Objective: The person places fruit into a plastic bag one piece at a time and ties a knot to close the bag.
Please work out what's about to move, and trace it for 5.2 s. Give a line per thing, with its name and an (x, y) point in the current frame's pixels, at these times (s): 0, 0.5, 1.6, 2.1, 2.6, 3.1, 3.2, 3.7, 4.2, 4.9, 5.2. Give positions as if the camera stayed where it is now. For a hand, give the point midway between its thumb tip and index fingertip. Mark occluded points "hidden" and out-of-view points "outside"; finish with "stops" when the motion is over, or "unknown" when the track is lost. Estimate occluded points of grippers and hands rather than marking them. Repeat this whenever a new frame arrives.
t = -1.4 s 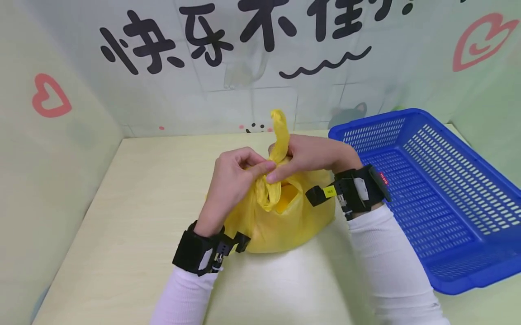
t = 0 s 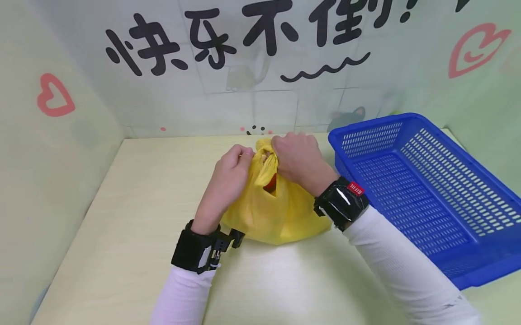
left hand: (251, 155) (252, 155) (262, 161) (243, 152) (242, 147) (254, 138) (255, 136) (241, 141) (233, 154) (228, 157) (226, 159)
right hand: (271, 152) (274, 157) (267, 157) (287, 144) (298, 142) (296, 129) (291, 127) (315, 133) (320, 145) (320, 156) (321, 162)

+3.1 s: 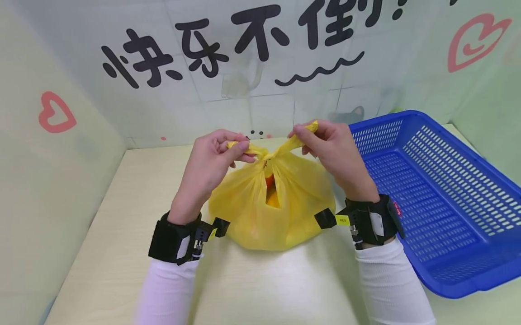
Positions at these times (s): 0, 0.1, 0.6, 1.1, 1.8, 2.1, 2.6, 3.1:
left hand: (246, 144) (248, 142) (235, 148) (228, 160) (224, 163) (222, 165) (219, 168) (217, 165)
right hand: (288, 133) (283, 131) (307, 135) (314, 148) (315, 159) (317, 165) (315, 174) (312, 183)

